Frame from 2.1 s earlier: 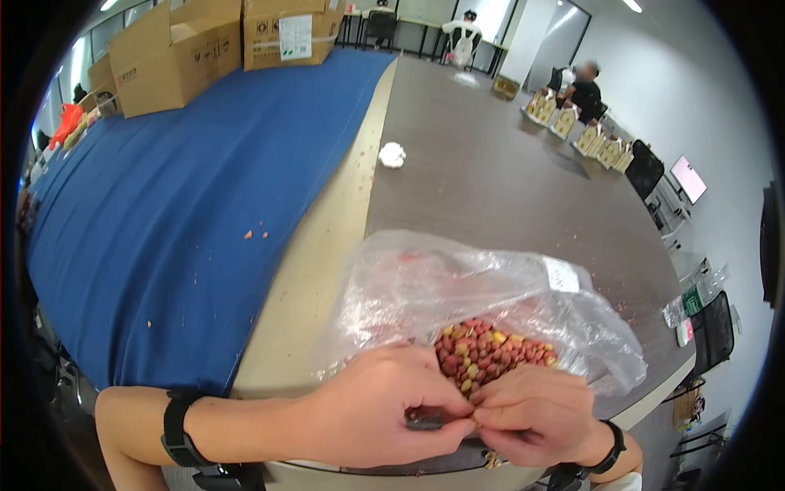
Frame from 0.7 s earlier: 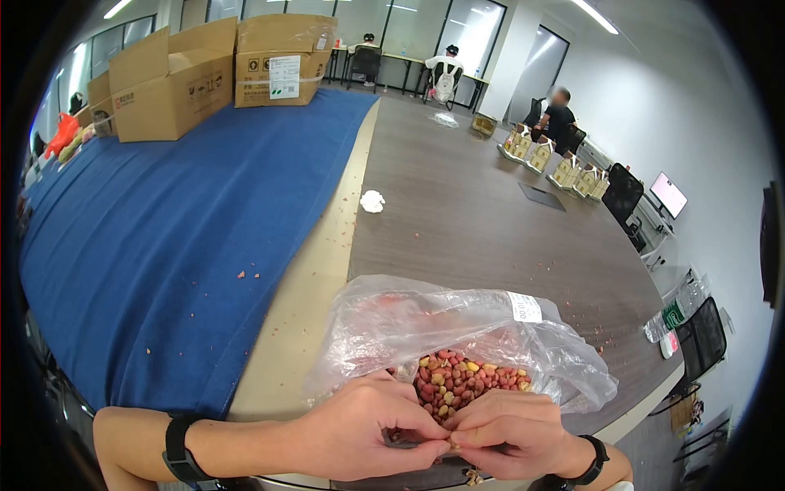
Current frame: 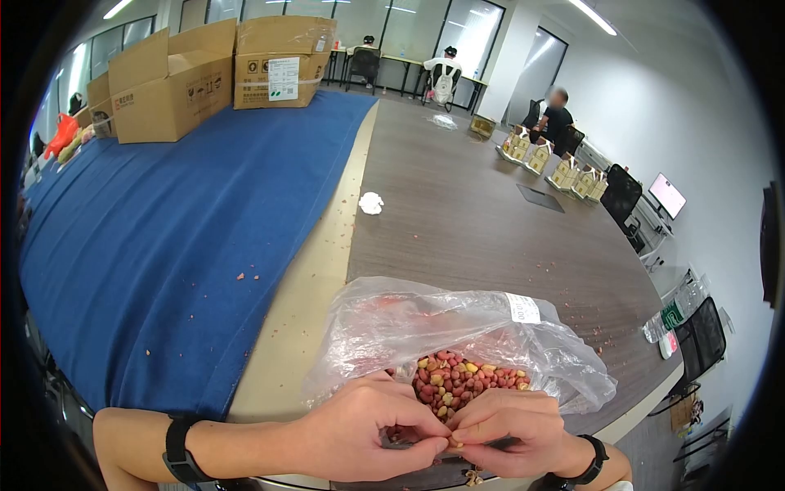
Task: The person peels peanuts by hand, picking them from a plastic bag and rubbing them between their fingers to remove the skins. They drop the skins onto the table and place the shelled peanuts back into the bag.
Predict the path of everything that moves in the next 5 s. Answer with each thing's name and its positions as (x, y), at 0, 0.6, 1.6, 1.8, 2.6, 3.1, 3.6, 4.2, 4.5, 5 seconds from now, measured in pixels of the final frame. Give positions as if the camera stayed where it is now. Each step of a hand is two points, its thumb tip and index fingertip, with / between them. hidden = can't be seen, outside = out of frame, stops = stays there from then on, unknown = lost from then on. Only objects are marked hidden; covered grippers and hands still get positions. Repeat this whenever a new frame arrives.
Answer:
peanut: (453, 442) (453, 443) (453, 440) (453, 441) (460, 405) hidden hidden hidden hidden hidden
left hand: (438, 450)/(443, 441) (442, 448)/(433, 440) (438, 448)/(438, 441) (433, 448)/(437, 443) (420, 438)/(438, 430) (416, 414)/(425, 398) (423, 415)/(418, 359) (428, 416)/(418, 357) (425, 417)/(417, 360) (429, 418)/(425, 369)
right hand: (458, 440)/(460, 434) (455, 441)/(458, 434) (453, 439)/(456, 432) (453, 440)/(456, 433) (461, 410)/(468, 393) (499, 381)/(488, 375) (520, 373)/(505, 369) (480, 383)/(477, 364) (481, 383)/(479, 361) (484, 389)/(486, 371)

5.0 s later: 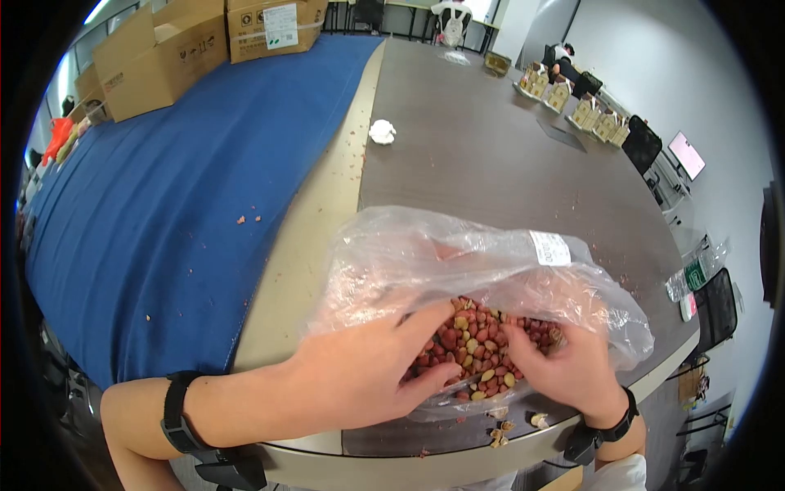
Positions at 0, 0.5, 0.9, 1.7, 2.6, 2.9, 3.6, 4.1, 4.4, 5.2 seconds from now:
peanut: hidden (468, 382) (473, 392) (475, 385) (474, 381) (473, 386) hidden hidden hidden (481, 393)
left hand: (452, 371)/(447, 311) (455, 383)/(457, 364) (456, 395)/(463, 379) (441, 382)/(455, 378) (452, 389)/(455, 382) (459, 391)/(458, 382) (393, 362)/(412, 346) (403, 364)/(418, 355) (443, 398)/(444, 388) (460, 406)/(469, 393)
right hand: (513, 335)/(515, 314) (484, 380)/(478, 373) (484, 386)/(481, 380) (478, 387)/(481, 373) (481, 383)/(480, 368) (481, 383)/(481, 369) (448, 384)/(458, 376) (450, 397)/(458, 385) (473, 409)/(478, 383) (481, 395)/(491, 388)

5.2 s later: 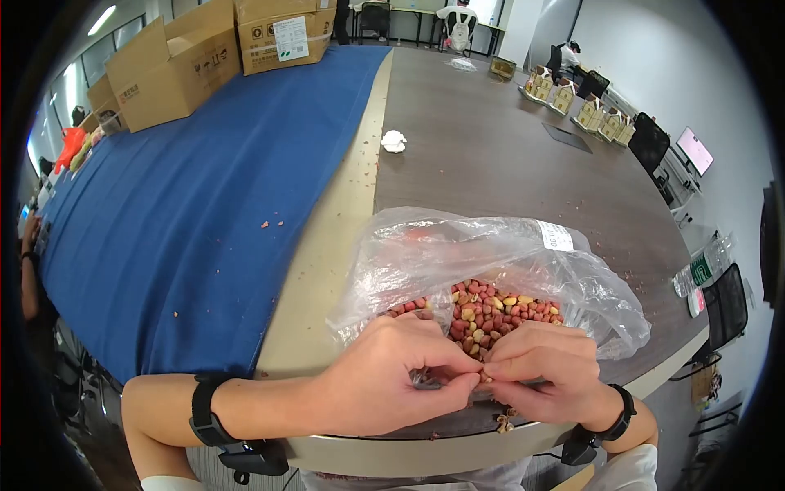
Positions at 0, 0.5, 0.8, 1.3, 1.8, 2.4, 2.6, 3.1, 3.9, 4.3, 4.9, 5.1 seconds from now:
left hand: (465, 388)/(473, 376) (467, 389)/(473, 374) (460, 387)/(471, 374) (463, 391)/(471, 375) (460, 390)/(473, 376) (462, 390)/(473, 375) (461, 393)/(472, 377) (469, 393)/(479, 377) (467, 376)/(471, 363) (459, 372)/(465, 364) stops

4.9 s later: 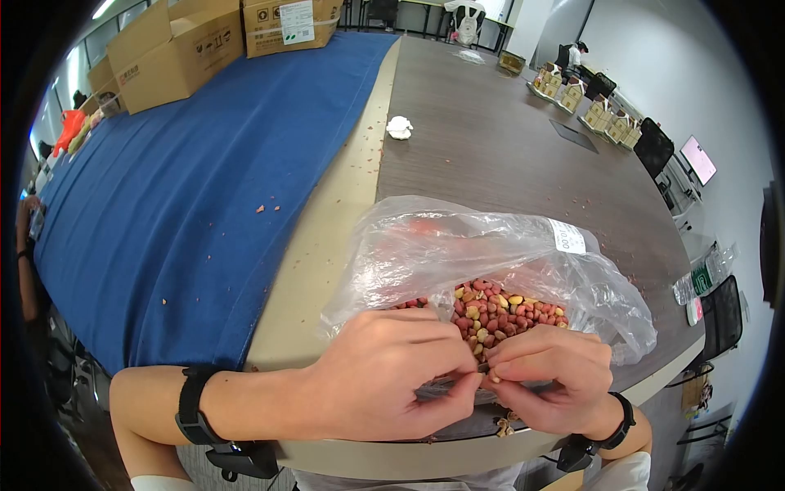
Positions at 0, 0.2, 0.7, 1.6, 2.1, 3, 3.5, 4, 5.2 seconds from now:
left hand: (462, 372)/(472, 365) (460, 375)/(470, 367) (446, 358)/(456, 352) (475, 377)/(479, 357) (485, 380)/(475, 355) (476, 367)/(476, 353) (463, 372)/(479, 351) (475, 394)/(481, 372) (487, 401)/(482, 382)
right hand: (489, 377)/(502, 368) (487, 379)/(500, 370) (477, 379)/(494, 370) (512, 352)/(500, 341) (519, 350)/(518, 360) (517, 374)/(512, 370) (541, 489)/outside (501, 396)/(501, 389) (499, 392)/(507, 387)

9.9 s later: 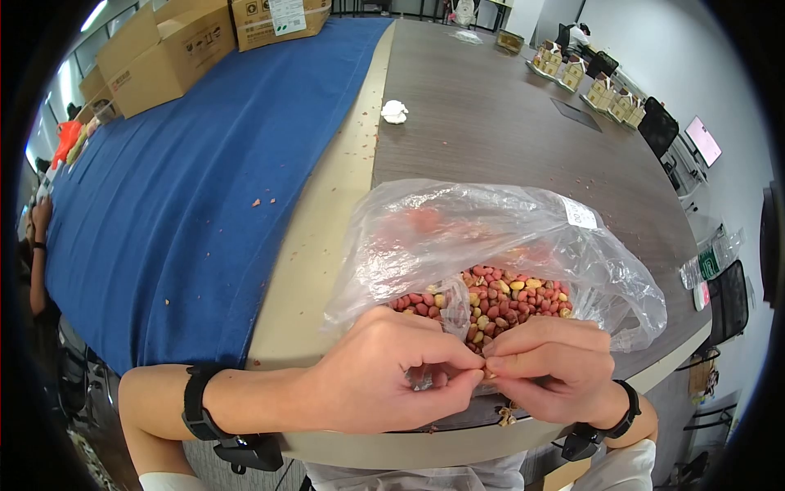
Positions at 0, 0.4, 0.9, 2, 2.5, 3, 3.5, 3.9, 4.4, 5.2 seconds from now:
peanut: (488, 372) (488, 376) (485, 375) (491, 373) (491, 375) (496, 371) (495, 371) (495, 381) stops
left hand: (467, 382)/(476, 369) (470, 384)/(473, 374) (468, 381)/(475, 373) (475, 380)/(480, 372) (464, 375)/(480, 368) (465, 363)/(464, 357) (476, 380)/(486, 365) (469, 388)/(480, 377) stops
right hand: (489, 370)/(494, 363) (487, 373)/(492, 367) (489, 374)/(494, 367) (494, 369)/(503, 366) (494, 373)/(502, 367) (495, 371)/(500, 359) (491, 368)/(497, 362) (488, 379)/(496, 372) stops

